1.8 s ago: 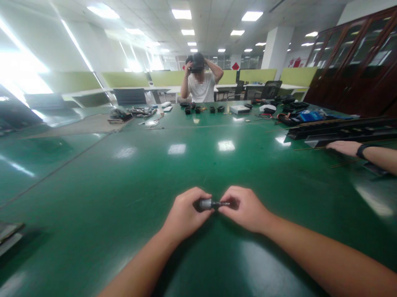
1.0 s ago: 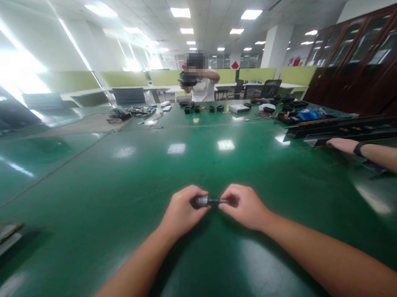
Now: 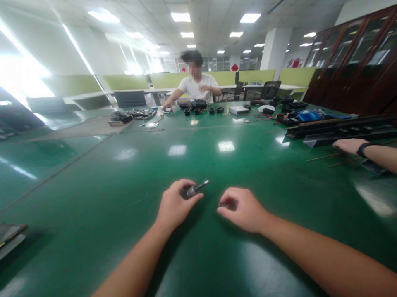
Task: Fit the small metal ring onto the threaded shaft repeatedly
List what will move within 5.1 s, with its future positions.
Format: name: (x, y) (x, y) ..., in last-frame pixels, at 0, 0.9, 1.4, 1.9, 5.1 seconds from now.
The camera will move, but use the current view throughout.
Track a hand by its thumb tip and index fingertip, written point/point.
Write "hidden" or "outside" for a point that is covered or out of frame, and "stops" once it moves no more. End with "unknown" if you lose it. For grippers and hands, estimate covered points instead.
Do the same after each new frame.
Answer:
threaded metal shaft with cylindrical base: (194, 190) (136, 218) hidden hidden (123, 222)
small metal ring: (222, 205) (219, 209) (219, 211) (216, 216) hidden
left hand: (200, 194)/(194, 187) (154, 219)/(144, 210) unknown
right hand: (220, 210)/(222, 208) (217, 214)/(218, 211) (216, 217)/(218, 214) (213, 224)/(216, 221) (215, 240)/(218, 236)

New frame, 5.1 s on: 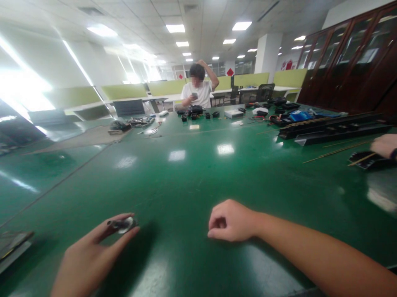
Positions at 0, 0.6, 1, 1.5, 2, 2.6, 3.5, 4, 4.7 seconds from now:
threaded metal shaft with cylindrical base: (123, 224) (207, 209) (208, 210) (208, 213) (209, 215) (207, 209) (204, 204) (206, 203) (207, 206)
left hand: (139, 221)/(129, 216) (209, 213)/(214, 207) (207, 213)/(212, 200) (208, 215)/(212, 211) (207, 217)/(213, 213) (207, 216)/(208, 209) (208, 210)/(210, 201) (207, 208)/(207, 197) (207, 210)/(207, 202)
right hand: (210, 239)/(212, 235) (215, 216)/(215, 213) (214, 217)/(217, 215) (215, 222)/(220, 220) (213, 223)/(221, 221) (210, 223)/(215, 216) (211, 213)/(210, 198) (215, 209)/(211, 200) (215, 209)/(211, 206)

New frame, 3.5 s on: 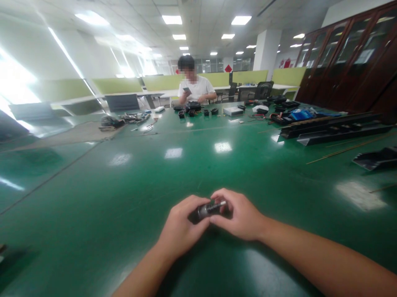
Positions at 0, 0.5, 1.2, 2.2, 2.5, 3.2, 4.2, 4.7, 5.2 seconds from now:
left hand: (210, 216)/(212, 206) (209, 214)/(209, 202) (209, 216)/(209, 207) (209, 217)/(208, 209) (209, 217)/(207, 210) (208, 217)/(207, 210) (203, 214)/(203, 206) (202, 212)/(202, 205) (201, 211)/(201, 204)
right hand: (213, 221)/(212, 203) (217, 215)/(213, 205) (218, 216)/(213, 212) (218, 217)/(216, 213) (218, 217)/(217, 213) (218, 216)/(217, 213) (219, 213)/(219, 211) stops

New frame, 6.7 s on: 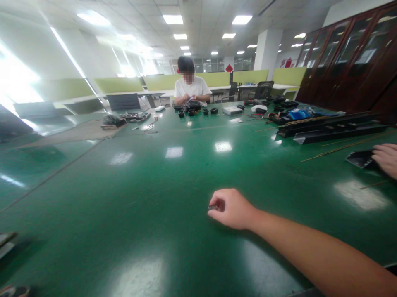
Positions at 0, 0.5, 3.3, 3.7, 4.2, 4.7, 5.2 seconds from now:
threaded metal shaft with cylindrical base: hidden hidden (136, 226) (206, 209) (206, 212) (206, 208) (205, 205)
right hand: (211, 213)/(212, 211) (208, 217)/(210, 213) (206, 231)/(209, 228) (214, 212)/(218, 220) (213, 214)/(216, 226) (211, 214)/(219, 224) (212, 211)/(216, 224)

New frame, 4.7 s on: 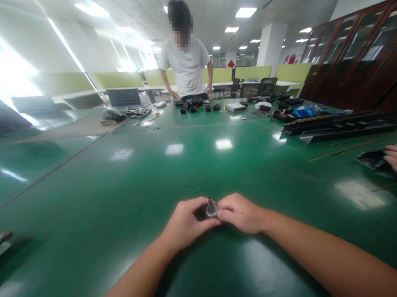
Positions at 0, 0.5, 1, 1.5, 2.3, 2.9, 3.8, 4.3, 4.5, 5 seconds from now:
threaded metal shaft with cylindrical base: (212, 209) (210, 206) (209, 203) (208, 205) (208, 206) (209, 206) (207, 206) stops
left hand: (220, 222)/(216, 212) (217, 214)/(212, 206) (215, 210)/(213, 201) (211, 210)/(213, 199) (212, 210)/(213, 200) (211, 210)/(214, 201) (210, 209)/(212, 201) stops
right hand: (217, 215)/(225, 225) (217, 212)/(222, 225) (219, 208)/(221, 219) (222, 211)/(216, 208) stops

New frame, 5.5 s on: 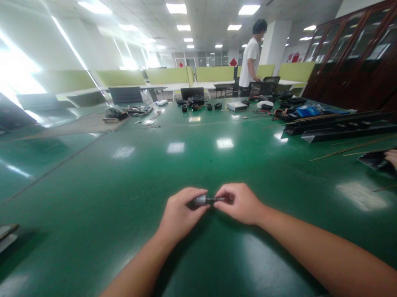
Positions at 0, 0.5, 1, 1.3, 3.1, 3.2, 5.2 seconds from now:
threaded metal shaft with cylindrical base: (203, 200) (202, 198) (200, 198) (193, 191) hidden hidden hidden
small metal ring: (218, 200) (218, 198) (218, 198) (219, 198) (213, 212) (213, 212) hidden
left hand: (207, 204)/(208, 194) (205, 203)/(207, 193) (203, 202)/(204, 192) (198, 196)/(195, 187) (161, 235)/(165, 216) (181, 231)/(189, 213) unknown
right hand: (217, 204)/(216, 203) (218, 204)/(217, 203) (218, 204)/(218, 202) (217, 204)/(218, 202) (212, 220)/(213, 215) (212, 221)/(213, 216) (211, 219)/(217, 221)

